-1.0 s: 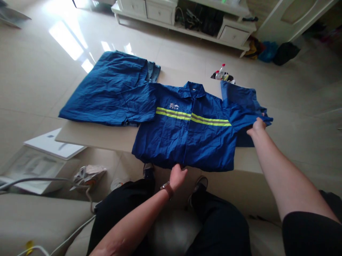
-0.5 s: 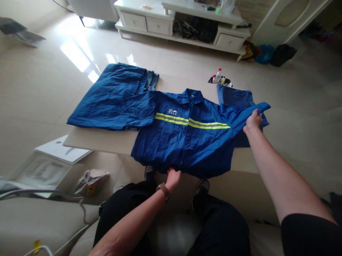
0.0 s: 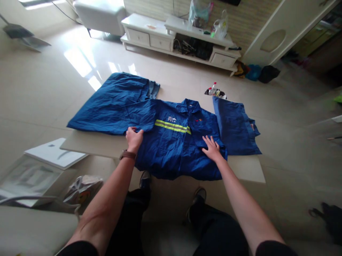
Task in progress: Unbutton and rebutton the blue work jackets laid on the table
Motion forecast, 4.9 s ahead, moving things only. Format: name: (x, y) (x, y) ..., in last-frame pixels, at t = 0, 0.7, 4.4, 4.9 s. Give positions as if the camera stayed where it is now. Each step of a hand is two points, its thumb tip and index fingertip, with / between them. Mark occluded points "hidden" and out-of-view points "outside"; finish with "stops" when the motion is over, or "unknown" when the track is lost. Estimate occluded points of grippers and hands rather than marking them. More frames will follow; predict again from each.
blue work jacket with yellow stripes: (181, 141) (189, 141) (182, 156) (200, 179)
left hand: (142, 132)/(137, 129) (164, 134)/(165, 134) (142, 157)/(136, 157) (113, 154)/(111, 153)
right hand: (204, 150)/(202, 139) (194, 155)/(192, 153) (218, 176)/(217, 178) (284, 190)/(287, 188)

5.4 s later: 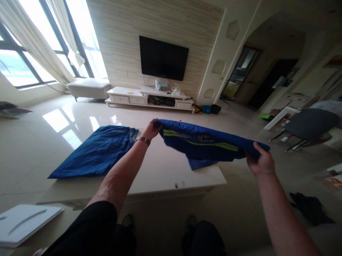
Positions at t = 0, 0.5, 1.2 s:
blue work jacket with yellow stripes: (206, 144) (199, 147) (197, 150)
right hand: (251, 143)/(255, 143) (199, 164)/(200, 165) (190, 177)/(192, 179)

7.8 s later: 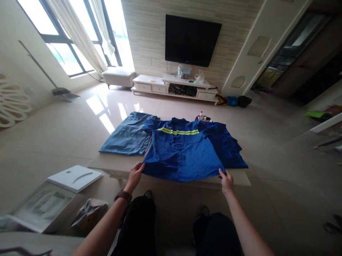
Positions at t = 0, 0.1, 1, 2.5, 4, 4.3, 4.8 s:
left hand: (146, 164)/(144, 168) (142, 168)/(140, 173) (177, 162)/(179, 161) (182, 161)/(180, 165) (181, 168)/(178, 168) (182, 166)/(178, 169) (183, 168)/(181, 170)

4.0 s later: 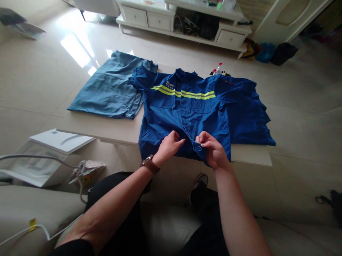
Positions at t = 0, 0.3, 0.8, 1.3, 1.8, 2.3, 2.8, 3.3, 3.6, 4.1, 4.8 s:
blue work jacket with yellow stripes: (185, 114) (184, 115) (183, 117) (182, 117) (182, 117) (182, 119) (181, 120) (180, 123) (178, 125) stops
left hand: (185, 140)/(179, 140) (187, 138)/(180, 141) (188, 141)/(185, 143) (186, 139)/(181, 144) (184, 139)/(182, 144) (188, 138)/(181, 142) (182, 152)/(176, 154) (178, 155)/(175, 158) (187, 144)/(181, 138) (182, 137)/(184, 138) (179, 146)/(183, 148)
right hand: (202, 145)/(204, 142) (202, 153)/(202, 151) (202, 159)/(201, 156) (198, 137)/(196, 137) (190, 140)/(188, 141) (195, 136)/(195, 138) (191, 138)/(192, 137) (192, 142)/(191, 137) (194, 141)/(192, 136) (191, 140)/(194, 134) (203, 133)/(204, 136)

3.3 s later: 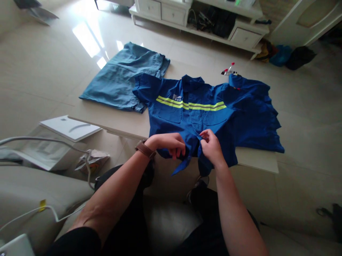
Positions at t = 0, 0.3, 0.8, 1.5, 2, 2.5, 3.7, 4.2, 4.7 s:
blue work jacket with yellow stripes: (191, 122) (189, 123) (188, 124) (188, 125) (187, 126) (187, 128) (187, 130) (186, 131) (186, 133)
left hand: (186, 153)/(183, 155) (196, 143)/(190, 136) (191, 135)/(193, 136) (188, 144)/(191, 146) (194, 140)/(188, 136) (185, 137)/(186, 138) (184, 149)/(185, 145) (188, 138)/(184, 134) (188, 136)/(190, 137)
right hand: (201, 141)/(199, 136) (204, 141)/(202, 135) (202, 139)/(204, 134) (213, 134)/(213, 136) (209, 144)/(210, 145) (205, 138)/(205, 134) (210, 141)/(212, 141) (209, 143)/(208, 140) (222, 138)/(221, 135)

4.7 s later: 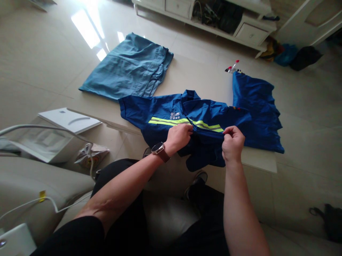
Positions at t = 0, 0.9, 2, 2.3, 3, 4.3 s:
blue work jacket with yellow stripes: (189, 129) (188, 133) (190, 132) (191, 136) (190, 137) (189, 164)
left hand: (190, 133)/(192, 134) (201, 147)/(194, 148) (200, 150)/(194, 152) (184, 138)/(183, 132) (161, 130)/(162, 125) (172, 153)/(175, 158)
right hand: (225, 136)/(223, 133) (224, 134)/(223, 133) (215, 128)/(215, 132) (228, 126)/(227, 130) (210, 140)/(210, 141) (243, 146)/(237, 144)

